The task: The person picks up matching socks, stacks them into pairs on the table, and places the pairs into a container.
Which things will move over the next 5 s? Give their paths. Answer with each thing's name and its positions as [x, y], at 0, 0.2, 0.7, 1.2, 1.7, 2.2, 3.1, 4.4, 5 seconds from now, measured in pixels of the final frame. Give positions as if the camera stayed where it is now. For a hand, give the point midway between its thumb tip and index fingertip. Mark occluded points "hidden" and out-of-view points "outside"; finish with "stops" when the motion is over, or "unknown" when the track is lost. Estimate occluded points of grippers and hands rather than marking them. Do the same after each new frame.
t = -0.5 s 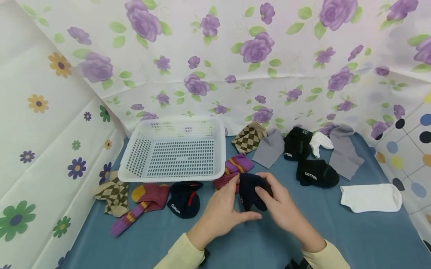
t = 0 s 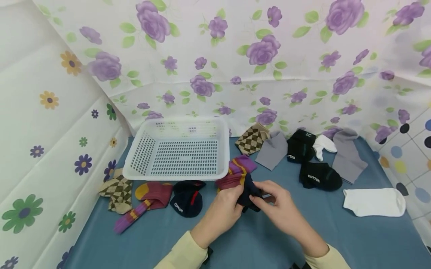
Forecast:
navy sock with red marks: [249, 194] [250, 194] [248, 186] [252, 182] [254, 180] [265, 197] [267, 206] [265, 206] [263, 213]
left hand: [243, 196] [241, 195] [227, 177] [224, 171] [219, 166] [231, 187] [230, 199] [236, 208] [224, 196]
right hand: [246, 188] [247, 187] [259, 186] [269, 176] [273, 176] [283, 192] [289, 199] [284, 211] [281, 206]

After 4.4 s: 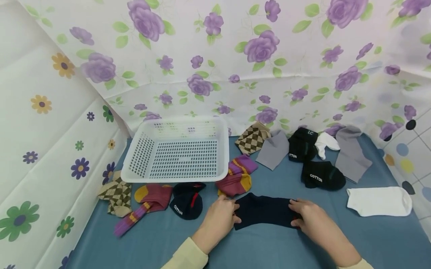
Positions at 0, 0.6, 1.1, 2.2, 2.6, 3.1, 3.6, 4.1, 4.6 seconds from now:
navy sock with red marks: [265, 211] [263, 222] stops
navy sock with red marks: [187, 200] [187, 200] [192, 196] [218, 207] [241, 194] [251, 195] [252, 193] [241, 183] [243, 179]
left hand: [237, 210] [224, 197] [192, 190] [220, 194] [237, 178] [247, 180] [236, 175] [222, 161] [221, 159]
right hand: [286, 212] [282, 207] [275, 197] [268, 192] [254, 185] [250, 195] [260, 186] [266, 190] [270, 192]

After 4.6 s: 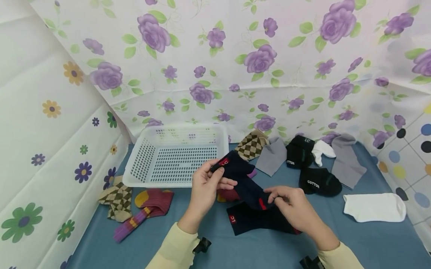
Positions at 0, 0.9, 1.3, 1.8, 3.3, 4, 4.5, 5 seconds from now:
navy sock with red marks: [244, 182] [249, 180] [253, 179] [259, 183] [267, 216] stops
left hand: [221, 163] [219, 170] [218, 173] [222, 184] [235, 212] [236, 210] [234, 210] [239, 211]
right hand: [269, 197] [274, 187] [281, 186] [285, 186] [295, 217] [285, 219] stops

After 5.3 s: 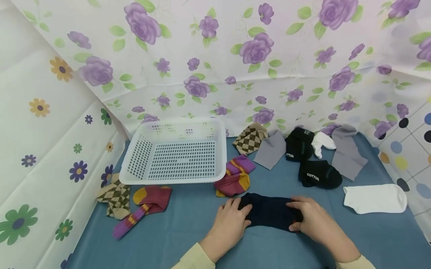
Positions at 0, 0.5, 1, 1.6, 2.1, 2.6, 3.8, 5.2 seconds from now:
navy sock with red marks: [267, 211] [267, 212] [268, 213] [264, 201] [259, 183] [250, 186] [172, 149] [171, 148]
left hand: [249, 211] [243, 210] [240, 210] [233, 194] [217, 172] [211, 169] [160, 142] [155, 150]
right hand: [283, 213] [284, 214] [286, 205] [287, 195] [286, 175] [285, 180] [206, 146] [202, 147]

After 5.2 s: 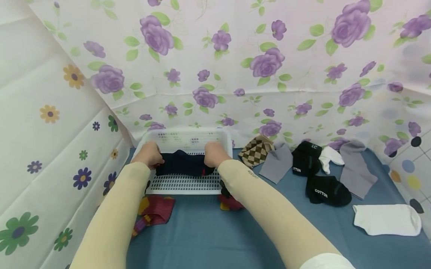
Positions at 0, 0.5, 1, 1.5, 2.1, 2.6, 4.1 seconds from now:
navy sock with red marks: [185, 164] [183, 166] [185, 167] [188, 177] stops
maroon sock with purple striped cuff: [230, 203] [230, 203] [230, 203] [230, 203] [230, 203] [230, 203] [251, 204]
right hand: [208, 157] [208, 159] [208, 159] [207, 160] [224, 155] [260, 195] [253, 203]

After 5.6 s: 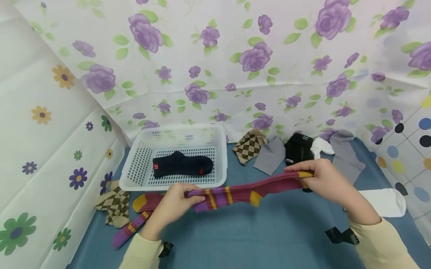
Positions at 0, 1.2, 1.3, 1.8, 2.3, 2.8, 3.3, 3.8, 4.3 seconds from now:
maroon sock with purple striped cuff: [251, 192] [247, 203] [245, 208] [246, 214] stops
maroon sock with purple striped cuff: [145, 209] [145, 209] [145, 209] [145, 209] [145, 209] [145, 209] [151, 204] [157, 203] [173, 214]
left hand: [204, 195] [198, 205] [198, 210] [197, 212] [201, 211] [200, 211] [163, 199] [160, 204] [178, 203]
right hand: [287, 172] [284, 201] [284, 208] [289, 214] [280, 217] [281, 218] [280, 218] [281, 213] [281, 207]

